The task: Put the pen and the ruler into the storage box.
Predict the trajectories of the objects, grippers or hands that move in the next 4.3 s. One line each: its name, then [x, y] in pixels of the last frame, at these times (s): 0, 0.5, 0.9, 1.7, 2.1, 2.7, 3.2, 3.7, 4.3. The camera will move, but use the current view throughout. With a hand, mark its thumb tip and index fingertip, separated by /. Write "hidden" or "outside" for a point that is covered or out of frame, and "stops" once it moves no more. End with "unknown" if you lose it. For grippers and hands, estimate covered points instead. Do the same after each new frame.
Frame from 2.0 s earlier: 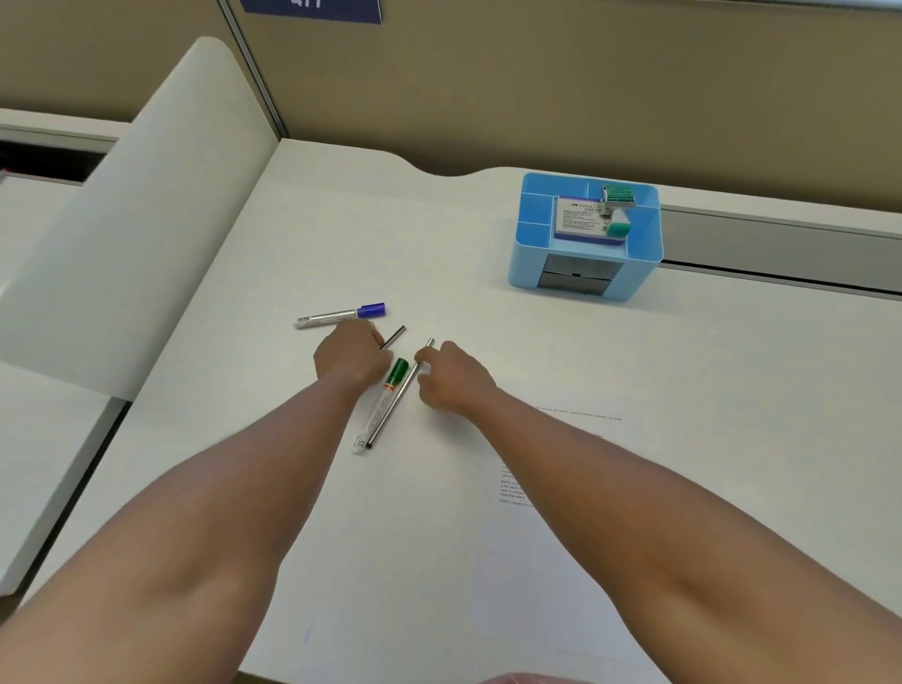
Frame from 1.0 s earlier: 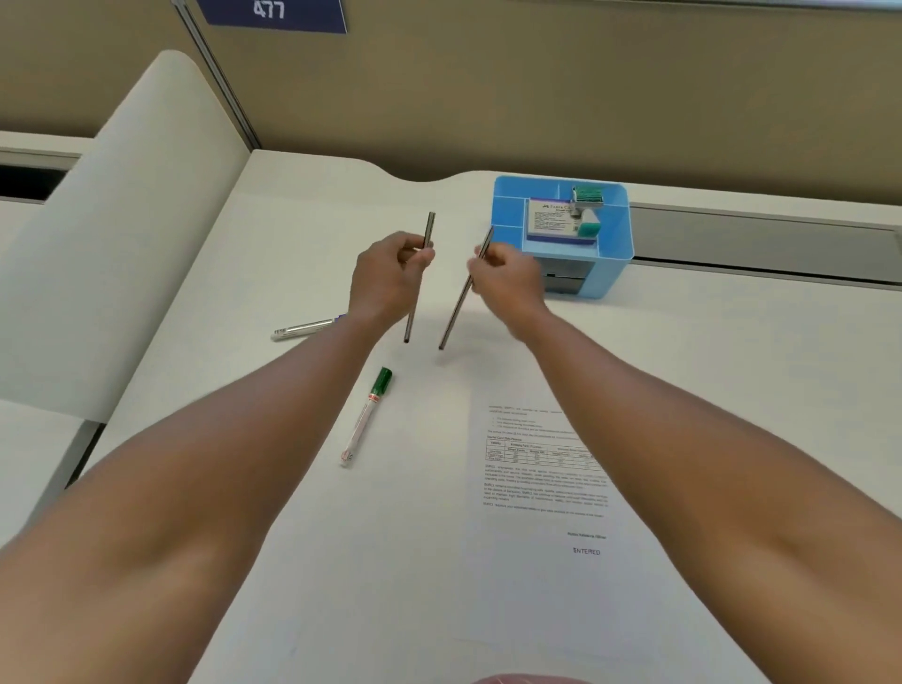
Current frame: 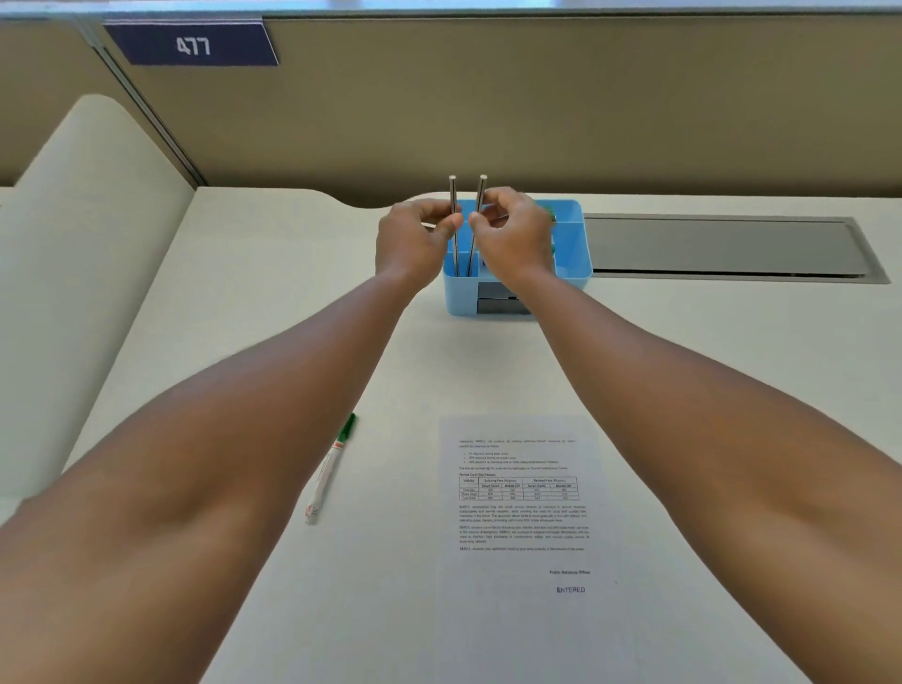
blue-capped marker: hidden hidden hidden [272, 373] [270, 381] [302, 348] [396, 298] [515, 243] [584, 203]
green-capped marker: [331, 468] [331, 468] [331, 468] [331, 468] [326, 475] [370, 370] [438, 302] [539, 243] [607, 211]
left hand: [458, 214]/[458, 208] [453, 244]/[451, 227] [409, 250]/[411, 238] [306, 359]/[307, 338] [305, 362]/[312, 350] [305, 308]/[312, 297] [403, 253]/[401, 237] [520, 194]/[512, 177] [601, 162]/[591, 150]
right hand: [477, 211]/[480, 200] [469, 239]/[472, 229] [434, 268]/[433, 261] [369, 422]/[342, 406] [368, 437]/[358, 428] [385, 352]/[384, 344] [435, 271]/[446, 256] [550, 196]/[564, 174] [619, 175]/[628, 163]

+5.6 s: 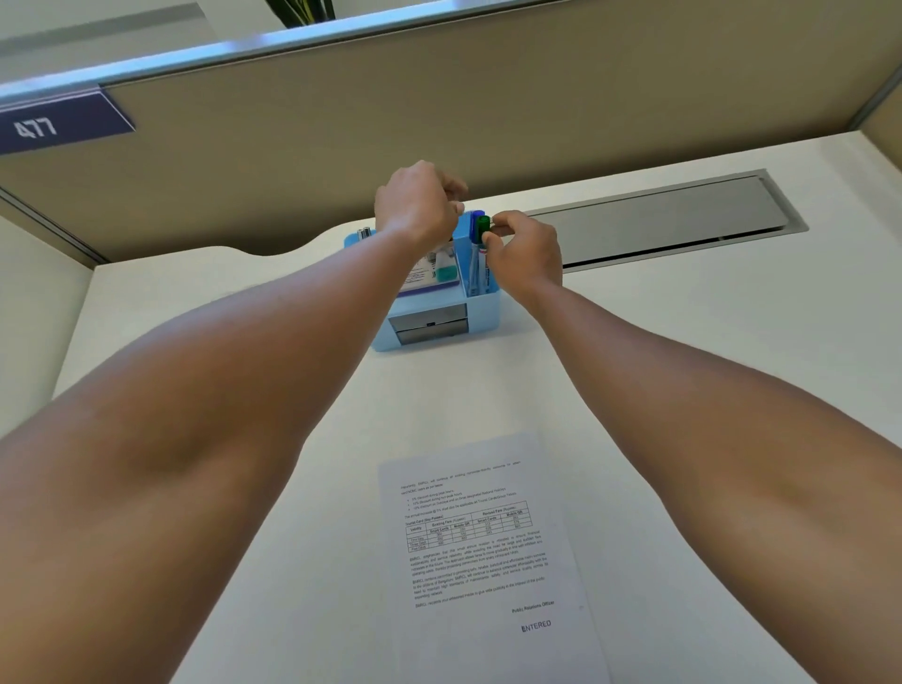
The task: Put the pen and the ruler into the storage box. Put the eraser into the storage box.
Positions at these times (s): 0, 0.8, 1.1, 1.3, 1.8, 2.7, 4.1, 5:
small blue and yellow eraser: hidden hidden [227, 474] [233, 470] [248, 459] [366, 336] [396, 302] [396, 309]
left hand: [456, 199]/[460, 186] [289, 321]/[298, 315] [247, 396]/[247, 382] [235, 452]/[226, 427] [257, 456]/[251, 438] [369, 344]/[356, 318] [383, 300]/[376, 292] [400, 332]/[396, 321]
right hand: [489, 231]/[493, 224] [374, 322]/[372, 322] [329, 380]/[326, 378] [317, 409]/[315, 407] [324, 448]/[322, 436] [382, 340]/[380, 321] [411, 303]/[415, 287] [443, 330]/[447, 327]

